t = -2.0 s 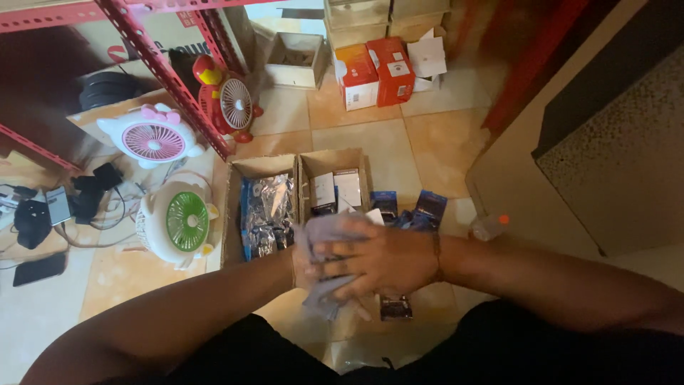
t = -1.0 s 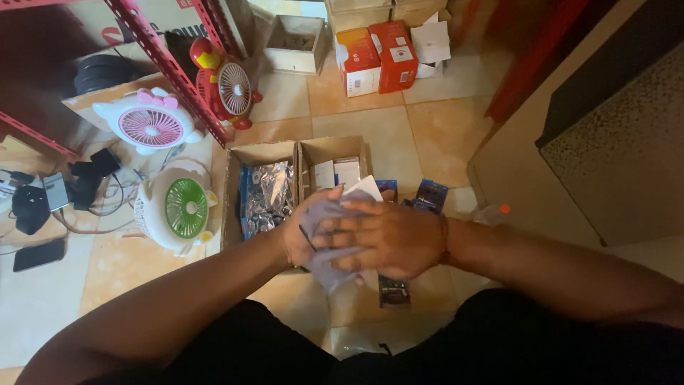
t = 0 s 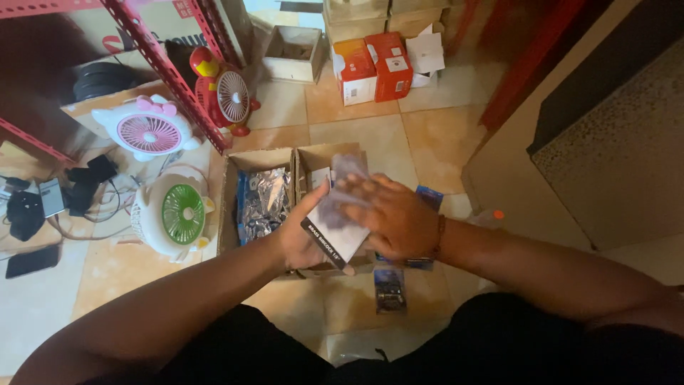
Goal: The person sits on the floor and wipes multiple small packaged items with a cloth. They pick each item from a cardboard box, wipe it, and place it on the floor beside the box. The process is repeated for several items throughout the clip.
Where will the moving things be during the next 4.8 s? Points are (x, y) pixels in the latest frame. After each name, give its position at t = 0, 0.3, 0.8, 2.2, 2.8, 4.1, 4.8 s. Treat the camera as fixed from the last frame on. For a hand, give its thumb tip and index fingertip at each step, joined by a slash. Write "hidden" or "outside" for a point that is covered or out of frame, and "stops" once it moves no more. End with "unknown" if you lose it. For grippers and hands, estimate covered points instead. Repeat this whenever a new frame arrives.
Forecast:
gray cloth: (344, 192) (347, 211) (358, 187) (358, 201) (375, 261) (441, 265) (457, 274)
blue and white faucet blister pack: (337, 225) (329, 211) (343, 228) (325, 198) (347, 211) (410, 227) (397, 237)
left hand: (322, 175)/(364, 205) (326, 178)/(353, 196) (326, 174)/(366, 207) (317, 173)/(341, 182) (342, 209)/(323, 174) (323, 238)/(321, 235) (335, 193)/(333, 195)
right hand: (362, 233)/(338, 212) (367, 248)/(339, 234) (365, 229)/(350, 207) (370, 220)/(360, 214) (352, 237)/(367, 238) (433, 257)/(439, 252) (442, 263)/(443, 260)

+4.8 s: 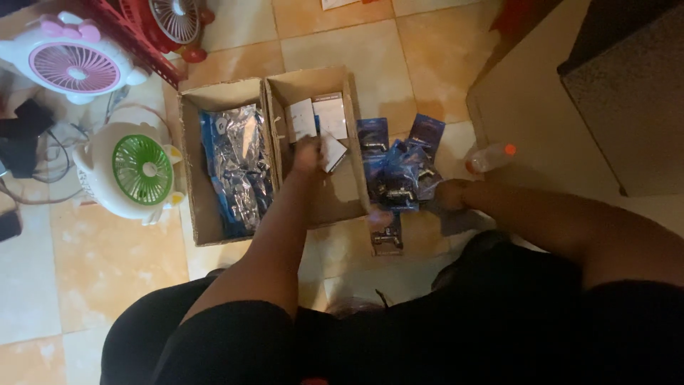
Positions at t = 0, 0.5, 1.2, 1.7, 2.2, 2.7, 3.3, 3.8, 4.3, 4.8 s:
gray cloth: (457, 218) (458, 210) (456, 205) (437, 192) (405, 176) (401, 116) (329, 213) (323, 193) (333, 155) (345, 169)
blue and white faucet blister pack: (302, 120) (303, 118) (317, 123) (328, 124) (314, 137) (314, 167) (307, 192) (343, 157) (324, 195) (313, 184)
left hand: (324, 139)/(322, 140) (286, 117)/(301, 130) (314, 148)/(317, 145) (313, 111)/(308, 112) (271, 118)/(283, 126) (291, 169)/(292, 151) (313, 174)/(325, 161) (296, 164)/(316, 165) (297, 166)/(330, 170) (284, 150)/(322, 162)
right hand: (443, 207)/(444, 204) (465, 160)/(432, 188) (453, 170)/(458, 152) (426, 196)/(419, 180) (413, 163)/(413, 156) (417, 93)/(413, 88) (356, 258)/(322, 162) (363, 205)/(326, 171) (381, 182)/(338, 148) (385, 180)/(371, 168)

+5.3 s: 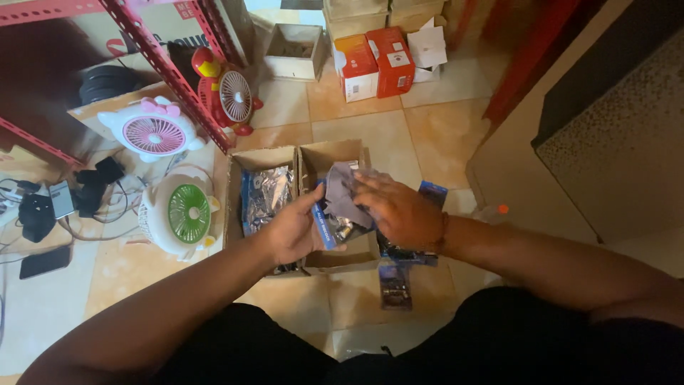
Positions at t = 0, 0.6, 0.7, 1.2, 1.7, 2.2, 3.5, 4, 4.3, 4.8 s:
gray cloth: (344, 195) (342, 198) (338, 196) (371, 189) (326, 220) (328, 224) (334, 218) (305, 258) (326, 202) (337, 254)
blue and white faucet blister pack: (340, 221) (339, 224) (336, 221) (335, 197) (355, 196) (337, 215) (335, 247) (327, 223) (325, 234) (305, 203)
left hand: (319, 181)/(348, 198) (324, 183)/(350, 199) (319, 179)/(345, 194) (304, 168)/(341, 184) (311, 185)/(343, 201) (314, 183)/(357, 215) (310, 174)/(352, 196) (316, 170)/(350, 181) (303, 173)/(358, 187) (272, 163)/(324, 157)
right hand: (373, 208)/(358, 202) (367, 202)/(349, 194) (364, 204)/(342, 191) (388, 178)/(376, 160) (339, 253)/(331, 236) (352, 241)/(334, 216) (347, 219)/(330, 190) (332, 249)/(298, 235) (350, 197)/(326, 177) (341, 272)/(330, 264)

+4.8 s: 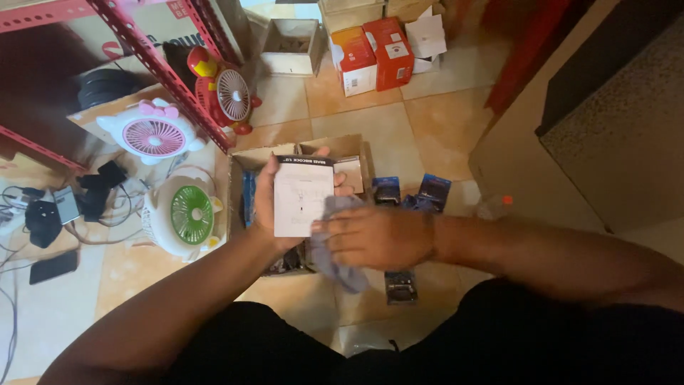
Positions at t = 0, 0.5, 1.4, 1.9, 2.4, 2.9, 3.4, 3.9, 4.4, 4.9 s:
gray cloth: (338, 248) (342, 220) (439, 259) (430, 250) (439, 240) (438, 227) (438, 225) (438, 234) (392, 165) (325, 161)
blue and white faucet blister pack: (303, 197) (327, 200) (400, 228) (406, 218) (410, 208) (410, 208) (410, 208) (410, 208) hidden hidden
blue and white faucet blister pack: hidden hidden (344, 197) (344, 197) (344, 197) (344, 197) (339, 172) (333, 182) (322, 172) (340, 194)
left hand: (268, 157)/(322, 150) (288, 168)/(329, 180) (340, 218)/(355, 246) (350, 240)/(357, 257) (364, 226)/(367, 212) (352, 212)/(347, 201) (341, 186)/(342, 179) (324, 176)/(327, 164) (299, 169)/(313, 164) (328, 172)/(344, 162)
right hand: (342, 265)/(331, 258) (348, 232)/(347, 199) (421, 247)/(428, 250) (418, 230)/(421, 230) (453, 251)/(438, 236) (444, 234)/(445, 227) (426, 202)/(423, 207) (419, 221)/(419, 216) (419, 165)/(397, 139) (357, 178)/(329, 150)

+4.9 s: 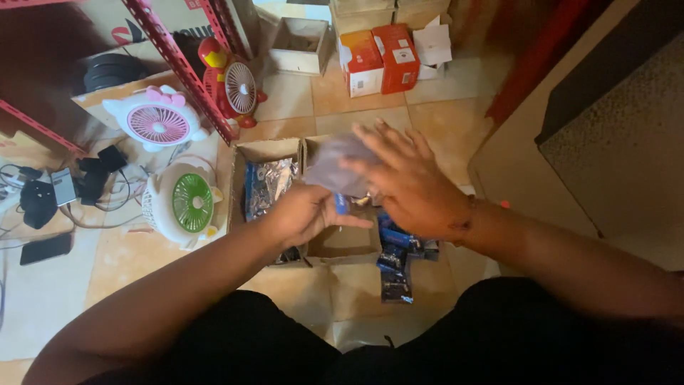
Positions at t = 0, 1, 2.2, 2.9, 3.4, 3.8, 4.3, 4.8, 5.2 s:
gray cloth: (340, 166) (374, 170) (371, 168) (336, 183) (343, 185) (339, 182) (368, 168) (353, 192) (355, 197)
blue and white faucet blister pack: (351, 199) (361, 207) (353, 179) (382, 235) (355, 214) (353, 189) (333, 165) (372, 226) (373, 237)
left hand: (340, 177)/(356, 168) (352, 212)/(365, 187) (342, 190)/(351, 163) (366, 230)/(373, 217) (350, 212)/(358, 193) (345, 203)/(354, 181) (324, 186)/(329, 161) (360, 225)/(368, 209) (354, 222)/(357, 208)
right hand: (370, 184)/(345, 156) (394, 187)/(375, 163) (377, 184)/(378, 163) (377, 190)/(359, 166) (366, 208)/(361, 206) (356, 217)/(348, 185) (378, 186)/(387, 180) (382, 192)/(363, 185) (380, 211)/(361, 190)

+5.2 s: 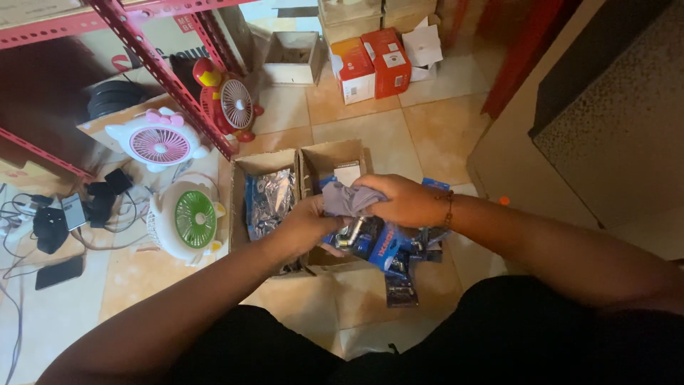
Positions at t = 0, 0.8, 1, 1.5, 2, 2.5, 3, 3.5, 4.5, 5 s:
gray cloth: (348, 199) (344, 245) (350, 198) (344, 216) (338, 232) (337, 230) (333, 252) (384, 189) (388, 223) (358, 236)
blue and white faucet blister pack: (369, 237) (320, 199) (341, 229) (329, 215) (324, 208) (324, 217) (327, 213) (345, 206) (345, 203) (335, 181)
left hand: (349, 224)/(351, 210) (300, 167)/(334, 169) (338, 178)/(373, 204) (309, 169)/(353, 193) (293, 170)/(340, 186) (299, 168)/(348, 193) (304, 171)/(346, 192) (342, 185)/(341, 186) (335, 182)/(335, 177) (324, 172)/(320, 165)
right hand: (373, 212)/(354, 192) (365, 239)/(333, 228) (367, 204)/(343, 175) (341, 232)/(332, 227) (361, 226)/(334, 220) (347, 234)/(339, 225) (344, 251)/(330, 238) (377, 173)/(364, 174) (358, 169)/(348, 194) (340, 212)/(346, 204)

